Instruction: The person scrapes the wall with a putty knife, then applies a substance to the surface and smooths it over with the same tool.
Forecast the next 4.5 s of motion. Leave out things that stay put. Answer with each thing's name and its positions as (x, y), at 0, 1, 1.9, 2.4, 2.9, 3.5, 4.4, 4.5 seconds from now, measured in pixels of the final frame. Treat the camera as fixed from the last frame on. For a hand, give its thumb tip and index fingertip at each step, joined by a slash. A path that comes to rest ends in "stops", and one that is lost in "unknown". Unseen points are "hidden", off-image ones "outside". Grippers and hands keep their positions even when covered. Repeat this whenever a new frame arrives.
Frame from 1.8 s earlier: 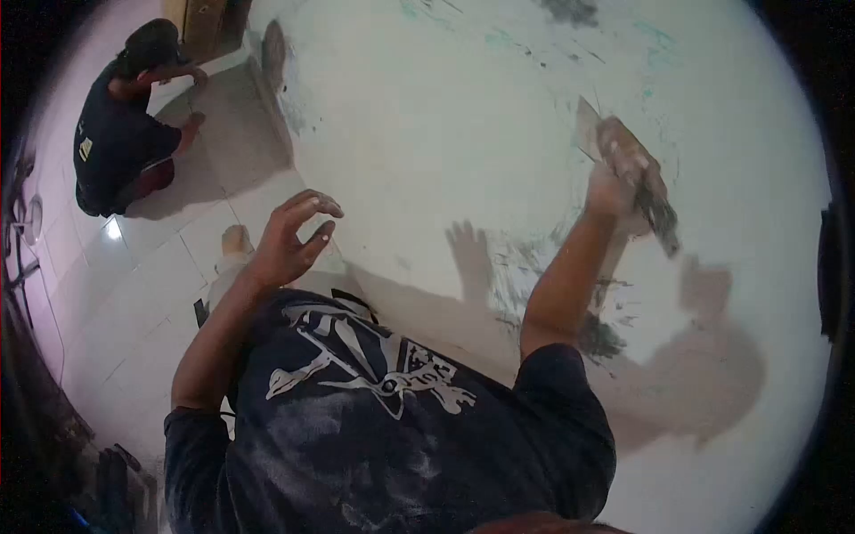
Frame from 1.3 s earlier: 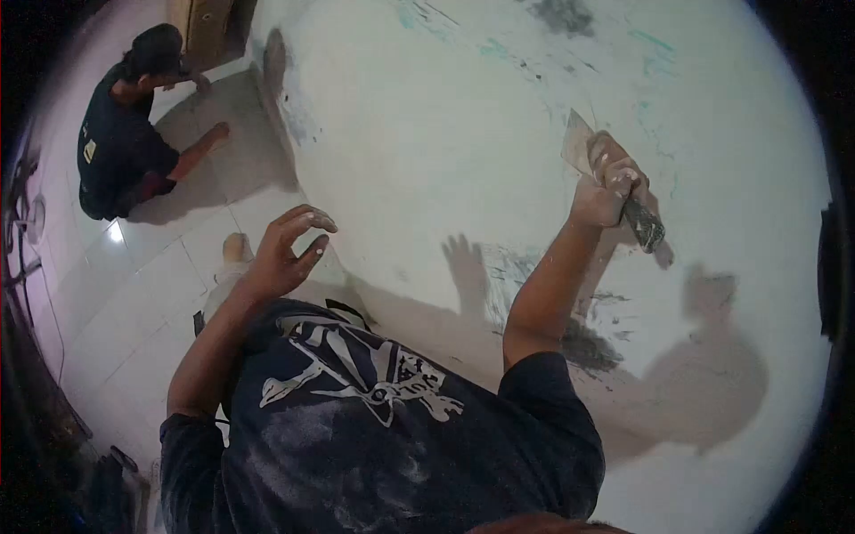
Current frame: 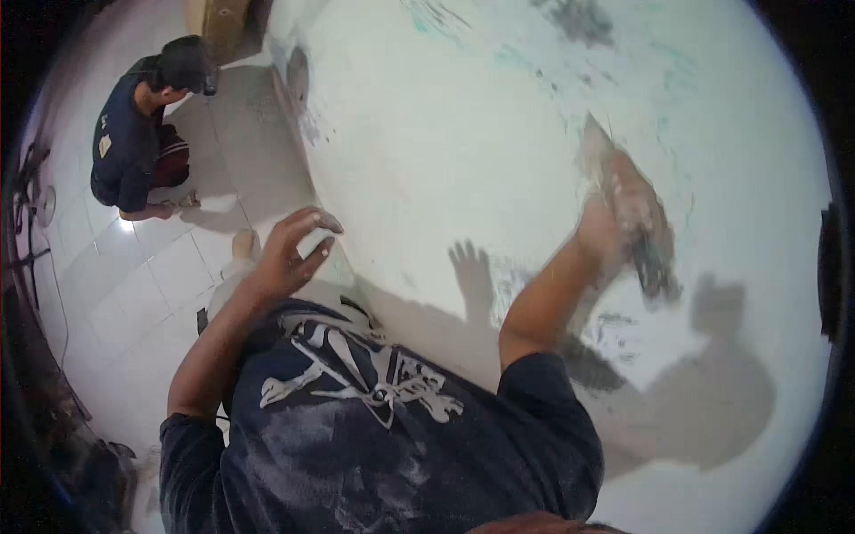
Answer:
putty knife with black handle: (623, 207) (633, 180) (598, 159) (615, 168) (593, 122) (581, 90) (599, 125) (581, 128)
left hand: (330, 239)/(338, 228) (310, 204)/(317, 191) (292, 236)/(299, 224) (295, 225)/(301, 212) (287, 212)/(292, 199) (285, 206)/(290, 193) (299, 193)/(304, 182) (297, 204)/(300, 192)
right hand: (606, 171)/(629, 170) (622, 139)/(633, 143) (609, 151)/(598, 168) (615, 159)/(604, 150) (610, 111)/(600, 129) (589, 88)/(584, 107) (605, 92)/(597, 113) (588, 113)/(576, 107)

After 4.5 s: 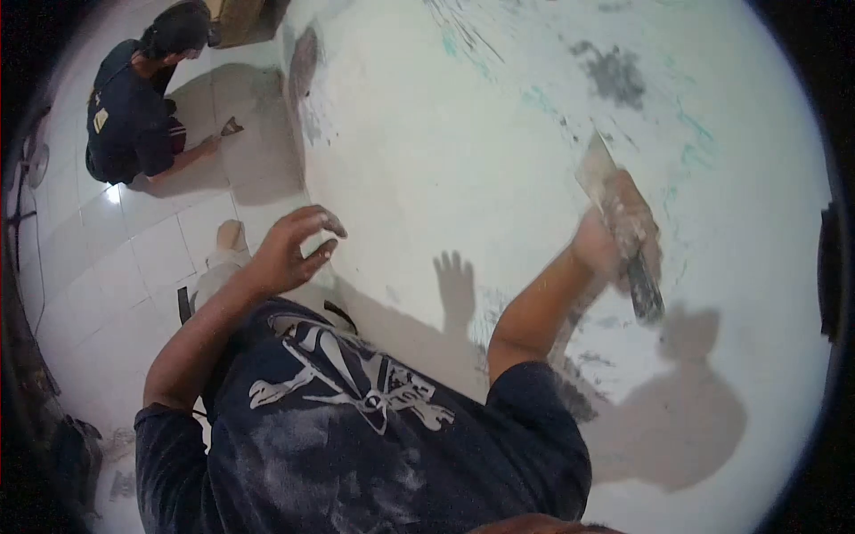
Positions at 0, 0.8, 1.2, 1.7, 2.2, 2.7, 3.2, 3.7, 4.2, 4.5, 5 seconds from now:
putty knife with black handle: (620, 224) (628, 225) (610, 191) (623, 221) (616, 190) (597, 190) (613, 205) (616, 196) (598, 170) (604, 175) (607, 150)
left hand: (333, 246)/(340, 237) (324, 232)/(332, 220) (322, 237)/(330, 226) (326, 229)/(333, 218) (319, 230)/(328, 221) (312, 238)/(320, 230) (324, 233)/(333, 223) (327, 233)/(338, 223) (312, 219)/(318, 207) (316, 221)/(323, 208) (310, 203)/(319, 189)
right hand: (630, 214)/(619, 202) (611, 167)/(610, 181) (622, 206)/(602, 208) (589, 160)/(588, 170) (622, 176)/(605, 182) (610, 198)/(596, 214) (615, 215)/(602, 201) (604, 149)/(601, 165) (632, 192)/(608, 183) (596, 146)/(596, 159) (606, 121)/(598, 138)

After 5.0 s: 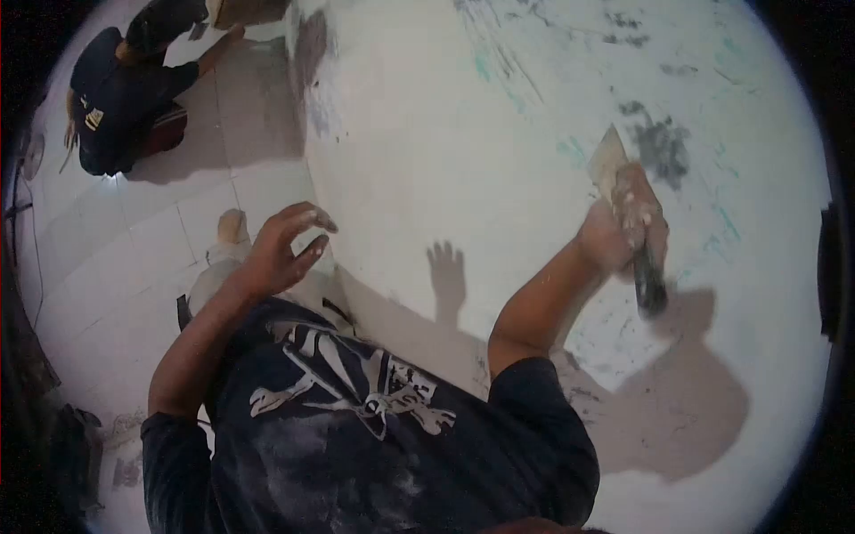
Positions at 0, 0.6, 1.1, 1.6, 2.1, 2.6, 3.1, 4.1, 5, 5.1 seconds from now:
putty knife with black handle: (629, 219) (608, 202) (590, 175) (612, 178) (591, 178) (600, 200) (628, 195) (623, 203) (596, 161) (581, 137)
left hand: (321, 241)/(331, 230) (307, 244)/(317, 235) (309, 229)/(324, 194) (299, 219)/(303, 207) (288, 224)/(292, 215) (307, 246)/(317, 232) (302, 229)/(325, 196) (289, 220)/(294, 208) stops
right hand: (635, 189)/(623, 204) (603, 197)/(599, 205) (602, 152)/(587, 172) (625, 165)/(620, 191) (585, 141)/(583, 163) (595, 162)/(589, 181) (637, 172)/(628, 193) (629, 179)/(619, 184) (591, 120)/(579, 138) (590, 121)/(585, 141)

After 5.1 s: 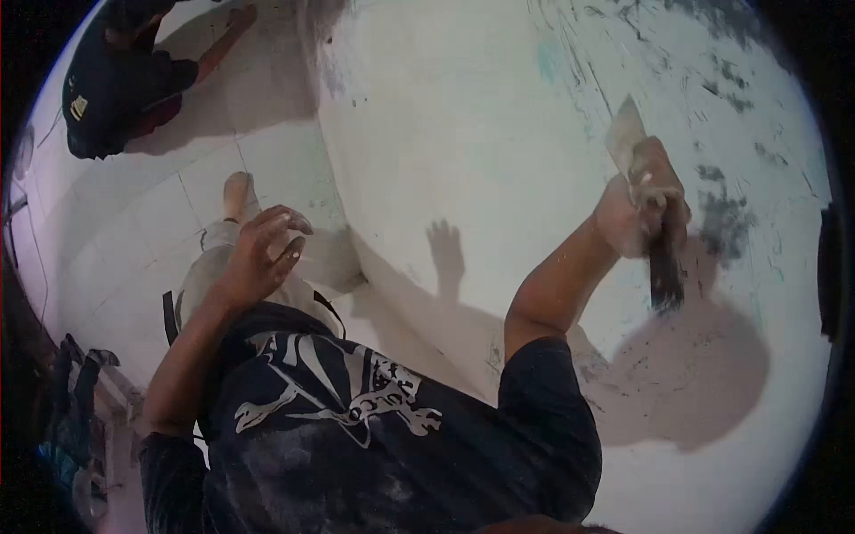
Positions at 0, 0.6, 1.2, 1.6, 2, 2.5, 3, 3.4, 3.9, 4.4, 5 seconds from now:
putty knife with black handle: (645, 200) (645, 194) (389, 215) (413, 331) (472, 393) (492, 400) (572, 432) (579, 424) (586, 390) (586, 402) (591, 435)
left hand: (297, 241)/(304, 231) (296, 244)/(299, 231) (318, 246)/(329, 232) (402, 355)/(429, 333) (459, 407)/(490, 408) (470, 429)/(490, 432) (415, 399)/(458, 408) (410, 403)/(425, 401) (434, 387)/(447, 386) (443, 386)/(457, 384) (460, 420)/(470, 418)
right hand: (662, 190)/(647, 201) (641, 169)/(635, 168) (381, 214)/(385, 221) (404, 325)/(402, 321) (465, 400)/(455, 382) (498, 393)/(480, 394) (570, 455)/(561, 436) (574, 448)/(578, 429) (576, 421)/(574, 403) (570, 434)/(577, 408) (579, 455)/(585, 435)

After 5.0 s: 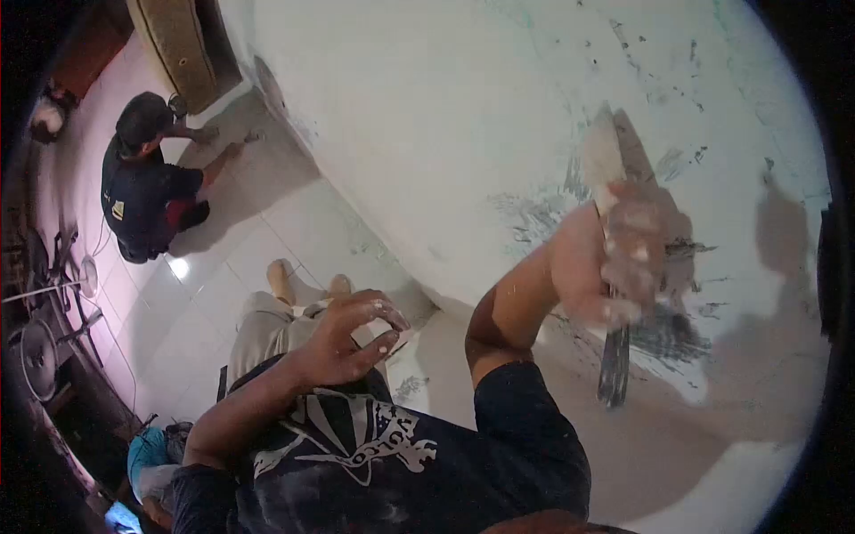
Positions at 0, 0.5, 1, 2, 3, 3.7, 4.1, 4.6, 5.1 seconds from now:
putty knife with black handle: (612, 254) (615, 263) (631, 261) (615, 197) (596, 162) (502, 165) (509, 215) (581, 241) (637, 199)
left hand: (390, 327)/(400, 318) (359, 344)/(365, 335) (364, 347)/(370, 341) (395, 304)/(403, 279) (396, 299)/(398, 285) (325, 288)/(328, 278) (279, 263)/(285, 251) (395, 284)/(401, 269) (416, 246)/(420, 237)
right hand: (618, 318)/(601, 264) (605, 310)/(588, 264) (631, 283)/(608, 246) (621, 220)/(605, 178) (602, 148)/(586, 141) (519, 156)/(506, 170) (537, 216)/(509, 206) (617, 249)/(585, 233) (662, 270)/(630, 202)

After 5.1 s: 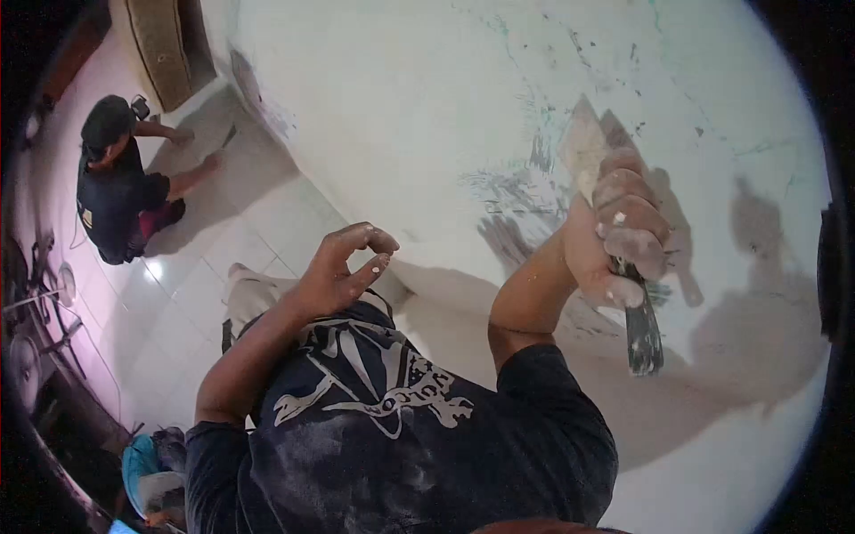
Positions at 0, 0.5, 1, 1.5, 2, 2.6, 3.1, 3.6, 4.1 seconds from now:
putty knife with black handle: (612, 230) (545, 109) (606, 153) (616, 183) (589, 199) (564, 174) (575, 160) (569, 173) (579, 178)
left hand: (388, 258)/(392, 249) (356, 230)/(361, 220) (359, 227)/(363, 219) (349, 235)/(353, 227) (348, 228)/(351, 219) (350, 248)/(353, 235) (325, 250)/(330, 237) (334, 252)/(341, 239) (316, 244)/(321, 233)
right hand: (631, 301)/(604, 231) (573, 140)/(563, 125) (650, 171)/(629, 154) (568, 156)/(580, 158) (585, 135)/(589, 151) (537, 165)/(540, 141) (511, 120)/(533, 120) (605, 188)/(574, 176) (591, 174)/(582, 149)

